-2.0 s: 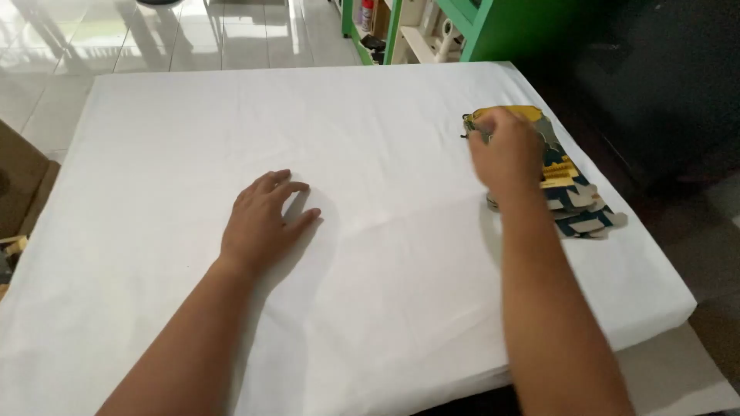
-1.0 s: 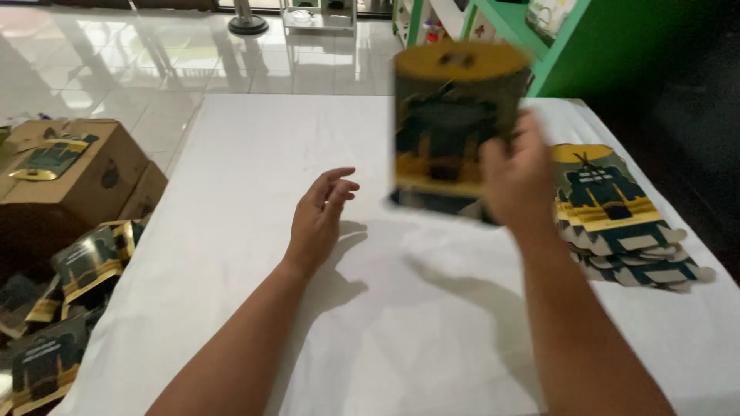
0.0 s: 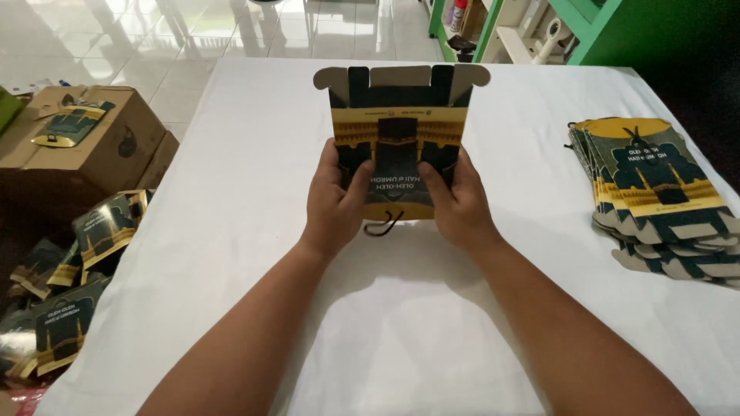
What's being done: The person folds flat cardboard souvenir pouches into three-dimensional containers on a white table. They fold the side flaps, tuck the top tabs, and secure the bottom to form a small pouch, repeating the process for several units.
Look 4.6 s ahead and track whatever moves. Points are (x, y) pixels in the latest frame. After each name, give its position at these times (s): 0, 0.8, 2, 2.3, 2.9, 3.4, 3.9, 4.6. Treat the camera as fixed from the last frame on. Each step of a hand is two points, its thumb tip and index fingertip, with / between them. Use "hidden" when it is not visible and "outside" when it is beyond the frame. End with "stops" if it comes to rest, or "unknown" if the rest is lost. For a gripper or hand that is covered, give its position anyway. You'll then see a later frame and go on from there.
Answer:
green and gold cardboard pouch: (398, 147) (400, 164) (403, 172) stops
left hand: (369, 161)/(368, 147) (400, 188)/(377, 131) (406, 190)/(382, 147) (387, 185)/(356, 129) (362, 163)/(375, 156) (383, 176)/(381, 162) (368, 172)/(370, 161) (414, 205)/(412, 174)
right hand: (422, 159)/(420, 159) (401, 183)/(427, 135) (427, 171)/(438, 122) (428, 173)/(430, 136) (445, 168)/(437, 148) (433, 176)/(411, 167) (453, 176)/(449, 165) (414, 208)/(438, 165)

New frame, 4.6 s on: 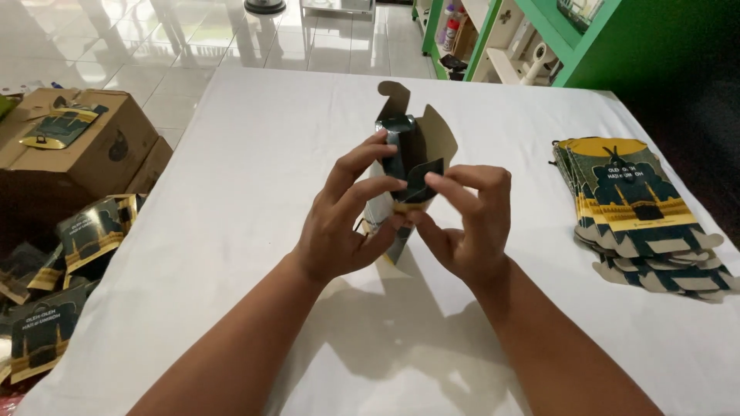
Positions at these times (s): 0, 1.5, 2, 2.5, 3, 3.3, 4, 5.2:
green and gold cardboard pouch: (399, 185) (399, 192) (382, 240) (384, 234) (387, 231) (384, 227) (406, 215) (406, 218)
left hand: (407, 212)/(405, 182) (372, 185)/(353, 127) (372, 288)/(368, 252) (396, 292)/(398, 235) (391, 279)/(393, 248) (388, 276)/(374, 258) (378, 240)/(372, 222) (378, 233)/(376, 209)
right hand: (407, 215)/(430, 175) (443, 196)/(445, 180) (381, 282)/(385, 212) (379, 279)/(383, 242) (393, 266)/(417, 235) (390, 275)/(371, 253) (433, 249)/(435, 212) (402, 227)/(411, 223)

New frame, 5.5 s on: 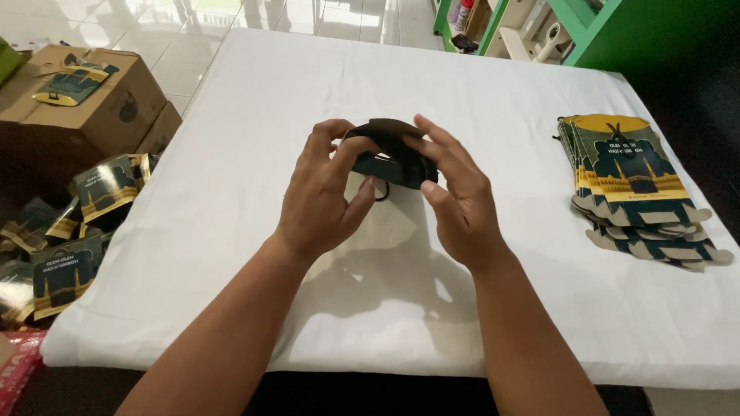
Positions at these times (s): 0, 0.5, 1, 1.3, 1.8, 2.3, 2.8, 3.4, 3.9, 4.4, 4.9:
green and gold cardboard pouch: (391, 158) (385, 162) (386, 169) (382, 164) (387, 150) (385, 150) (407, 175) (384, 159) (400, 172) (410, 176) (407, 177)
left hand: (370, 176)/(374, 151) (378, 180)/(380, 147) (394, 195)/(392, 176) (390, 193)/(386, 182) (367, 172)/(355, 148) (357, 156)/(332, 132) (406, 224)/(395, 179) (389, 210)/(370, 153) (396, 210)/(384, 188) (401, 214)/(391, 197) (400, 214)/(388, 196)
right hand: (426, 182)/(407, 140) (406, 179)/(401, 149) (401, 183)/(396, 151) (398, 190)/(390, 146) (419, 172)/(425, 143) (398, 186)/(409, 144) (417, 198)/(417, 120) (410, 178)/(408, 131) (427, 188)/(425, 124) (421, 169)/(425, 142) (412, 178)/(433, 131)

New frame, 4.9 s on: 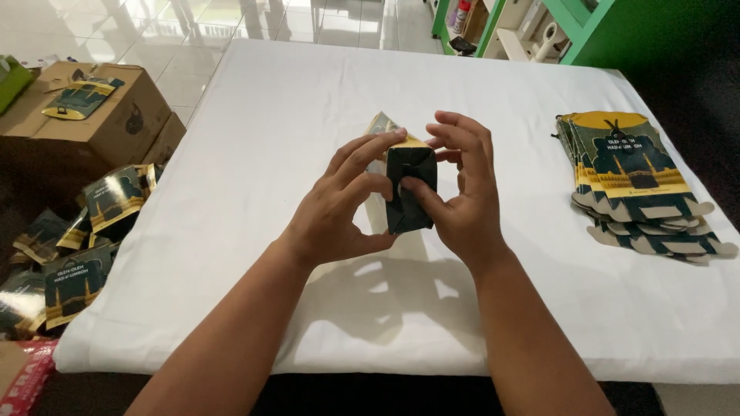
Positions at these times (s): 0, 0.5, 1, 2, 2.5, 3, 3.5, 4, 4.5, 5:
green and gold cardboard pouch: (405, 179) (390, 155) (392, 155) (427, 114) (372, 162) (389, 173) (389, 168) (395, 177) (386, 179) (387, 179)
left hand: (399, 216)/(387, 198) (396, 191)/(342, 118) (372, 175)/(375, 161) (386, 184)/(368, 142) (394, 212)/(348, 115) (393, 215)/(373, 131) (395, 212)/(368, 126) (407, 225)/(384, 135) (398, 195)/(362, 125) (374, 177)/(377, 155)
right hand: (410, 179)/(428, 133) (406, 184)/(432, 125) (412, 179)/(418, 153) (442, 148)/(478, 111) (407, 181)/(404, 135) (410, 210)/(416, 200) (519, 157)/(505, 171) (446, 181)/(419, 157) (420, 170)/(416, 139) (405, 178)/(399, 155)

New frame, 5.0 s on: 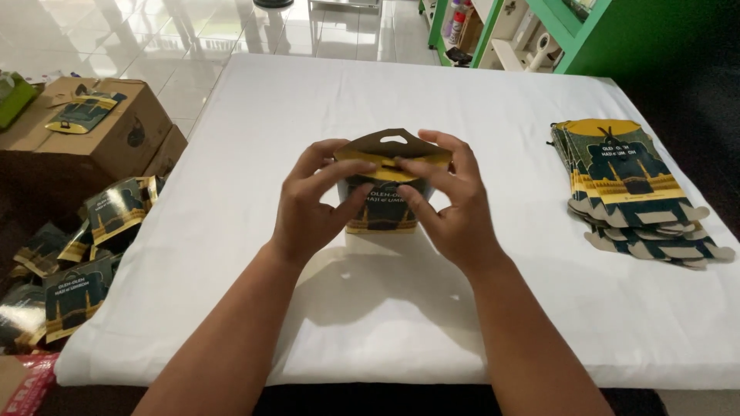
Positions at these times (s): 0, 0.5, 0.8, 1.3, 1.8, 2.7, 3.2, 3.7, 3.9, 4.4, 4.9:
green and gold cardboard pouch: (385, 188) (383, 185) (374, 182) (378, 200) (389, 209) (389, 190) (384, 192) (386, 192) (386, 193) (378, 197) (388, 178)
left hand: (372, 186)/(374, 165) (367, 176)/(355, 153) (384, 204)/(358, 137) (353, 189)/(380, 169) (394, 220)/(390, 193) (371, 177)/(379, 167) (367, 168)/(373, 179) (392, 210)/(383, 184) (393, 208)/(384, 184) (392, 211)/(386, 189) (381, 195)/(354, 153)
right hand: (402, 186)/(396, 164) (419, 177)/(423, 144) (404, 190)/(437, 139) (384, 211)/(391, 164) (405, 196)/(402, 166) (403, 179)/(403, 168) (404, 174)/(395, 177) (402, 189)/(400, 172) (394, 190)/(396, 190) (394, 197)/(391, 184) (429, 202)/(471, 142)

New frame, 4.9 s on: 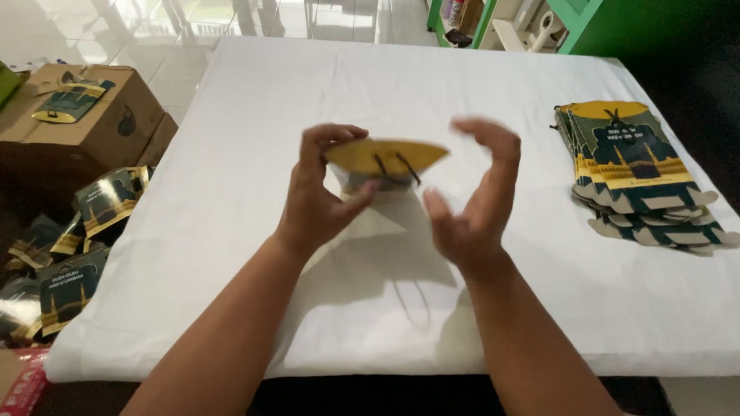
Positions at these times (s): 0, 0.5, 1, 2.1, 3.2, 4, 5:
green and gold cardboard pouch: (382, 165) (382, 141) (361, 162) (288, 103) hidden hidden hidden
green and gold cardboard pouch: (629, 153) (629, 153) (629, 153) (629, 153) (629, 153) (637, 79) (390, 125)
left hand: (375, 183)/(346, 138) (358, 174)/(336, 124) (375, 169)/(354, 130) (284, 149)/(251, 120) (327, 184)/(309, 153) (385, 161)/(371, 143) (293, 112)/(311, 98)
right hand: (425, 190)/(470, 125) (390, 172)/(407, 145) (379, 185)/(378, 142) (450, 156)/(443, 154) (431, 145)/(434, 142) (632, 100)/(649, 87) (430, 136)/(430, 140)

